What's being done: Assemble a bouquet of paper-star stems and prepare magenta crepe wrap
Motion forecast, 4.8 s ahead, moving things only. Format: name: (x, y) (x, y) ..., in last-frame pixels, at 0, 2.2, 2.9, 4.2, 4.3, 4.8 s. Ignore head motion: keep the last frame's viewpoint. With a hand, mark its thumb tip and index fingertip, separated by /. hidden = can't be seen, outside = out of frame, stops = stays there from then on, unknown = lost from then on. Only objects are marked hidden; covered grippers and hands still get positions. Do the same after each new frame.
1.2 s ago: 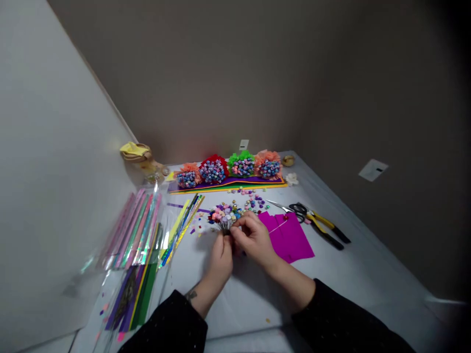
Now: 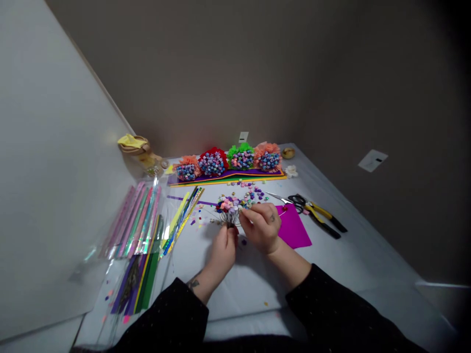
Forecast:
bouquet of multicolored paper-star stems: (230, 210) (224, 207) (229, 208) (191, 200) (195, 199) (219, 204)
wire stem with a pale paper star: hidden hidden hidden (221, 223) (221, 224) (234, 208)
left hand: (232, 227)/(235, 236) (227, 222)/(230, 231) (231, 225)/(236, 233) (203, 212)/(206, 220) (205, 212)/(208, 220) (225, 217)/(227, 225)
right hand: (243, 213)/(244, 212) (239, 213)/(234, 202) (240, 212)/(240, 210) (227, 229)/(224, 228) (228, 228)/(225, 229) (240, 209)/(235, 207)

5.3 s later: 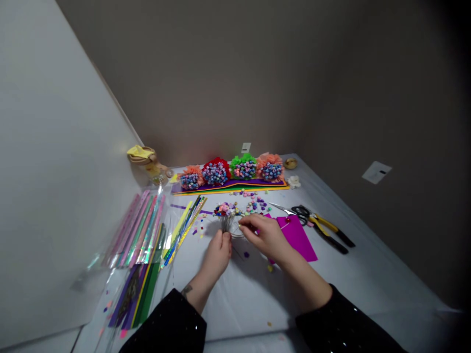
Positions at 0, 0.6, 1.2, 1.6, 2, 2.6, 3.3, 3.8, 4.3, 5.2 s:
bouquet of multicolored paper-star stems: (227, 215) (233, 217) (237, 221) (237, 220) (237, 219) (238, 218) (184, 208) (202, 210) (217, 210) (232, 216)
wire stem with a pale paper star: (239, 224) (247, 218) (247, 219) (246, 220) (242, 221) hidden hidden hidden hidden hidden
wire stem with a small paper star: hidden hidden hidden hidden hidden hidden (219, 229) (227, 235) (240, 220) (245, 216)
right hand: (244, 227)/(239, 227) (252, 220)/(250, 220) (252, 221)/(249, 222) (250, 223)/(247, 223) (245, 224)/(242, 224) (242, 225)/(239, 227) (222, 236)/(220, 235) (232, 238)/(228, 240) (239, 226)/(240, 222) (249, 216)/(246, 211)

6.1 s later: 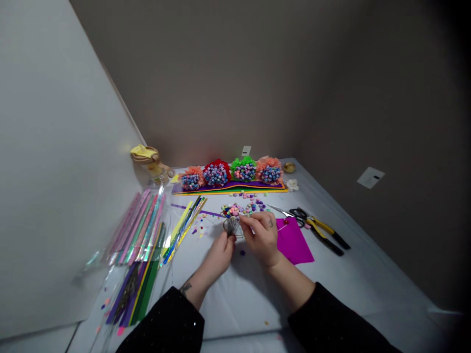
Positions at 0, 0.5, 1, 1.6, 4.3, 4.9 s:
bouquet of multicolored paper-star stems: (233, 216) (235, 216) (233, 215) (236, 217) hidden (200, 226)
right hand: (243, 221)/(241, 218) (240, 223)/(240, 225) (243, 227)/(243, 219) (244, 226)/(245, 222) (288, 196)/(286, 194) (255, 203)/(251, 201)

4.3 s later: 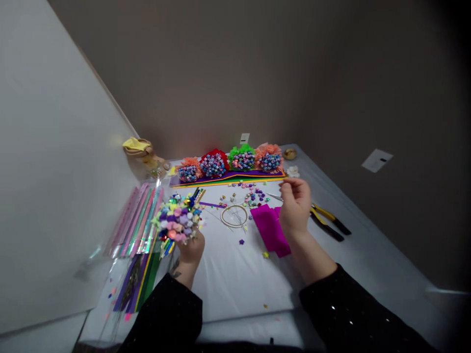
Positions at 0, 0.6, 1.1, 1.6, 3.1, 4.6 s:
bouquet of multicolored paper-star stems: hidden (198, 218) (184, 196) (202, 198) (200, 197) (228, 208)
right hand: (286, 184)/(285, 181) (254, 192)/(249, 191) (246, 204)/(244, 205) (247, 210)/(241, 215) (250, 202)/(246, 203) (236, 214)/(233, 216)

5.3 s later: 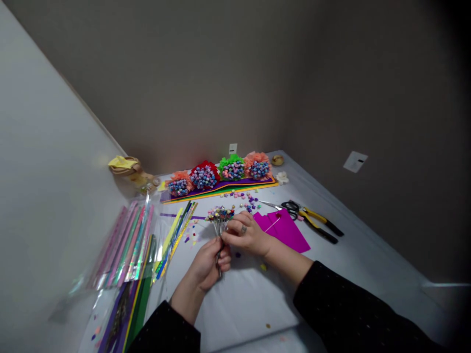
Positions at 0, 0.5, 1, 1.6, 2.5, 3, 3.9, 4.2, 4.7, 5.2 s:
bouquet of multicolored paper-star stems: (220, 220) (184, 213) (191, 215) (207, 218) (219, 219) (218, 221) (226, 245) (226, 241) (190, 232) (193, 215)
wire stem with a pink paper star: (224, 230) (224, 230) (227, 232) (232, 216) (229, 219) (228, 223) hidden hidden hidden hidden
left hand: (226, 237)/(222, 247) (197, 225)/(199, 233) (202, 226)/(204, 235) (219, 232)/(220, 240) (227, 237)/(229, 241) (225, 240)/(228, 248) (230, 265)/(228, 264) (231, 260)/(231, 261) (208, 240)/(206, 242) (204, 228)/(206, 234)
right hand: (228, 235)/(221, 239) (242, 212)/(239, 214) (229, 235)/(232, 236) (231, 222)/(235, 225) (228, 220)/(234, 225) (227, 232)/(229, 229) (229, 260)/(229, 256) (224, 255)/(224, 248) (233, 224)/(229, 217) (234, 219)/(229, 219)

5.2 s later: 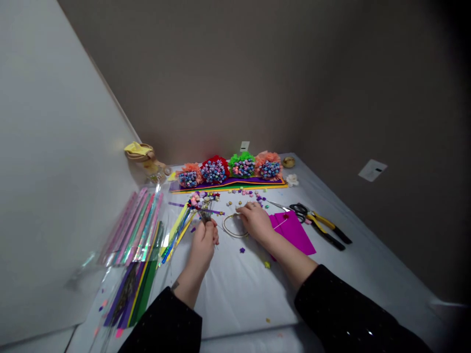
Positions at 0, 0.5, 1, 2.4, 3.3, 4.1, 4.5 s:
bouquet of multicolored paper-star stems: (203, 205) (203, 206) (207, 206) (212, 212) (229, 219) (234, 216) (226, 212)
left hand: (213, 219)/(214, 225) (214, 217)/(215, 224) (218, 218)/(219, 226) (227, 224)/(228, 223) (232, 232)/(233, 240) (230, 238)/(238, 229) (227, 234)/(230, 231)
right hand: (241, 214)/(236, 214) (230, 226)/(229, 224) (241, 228)/(235, 228) (227, 230)/(234, 231) (234, 228)/(231, 227) (228, 232)/(228, 229) (231, 231)/(232, 235)

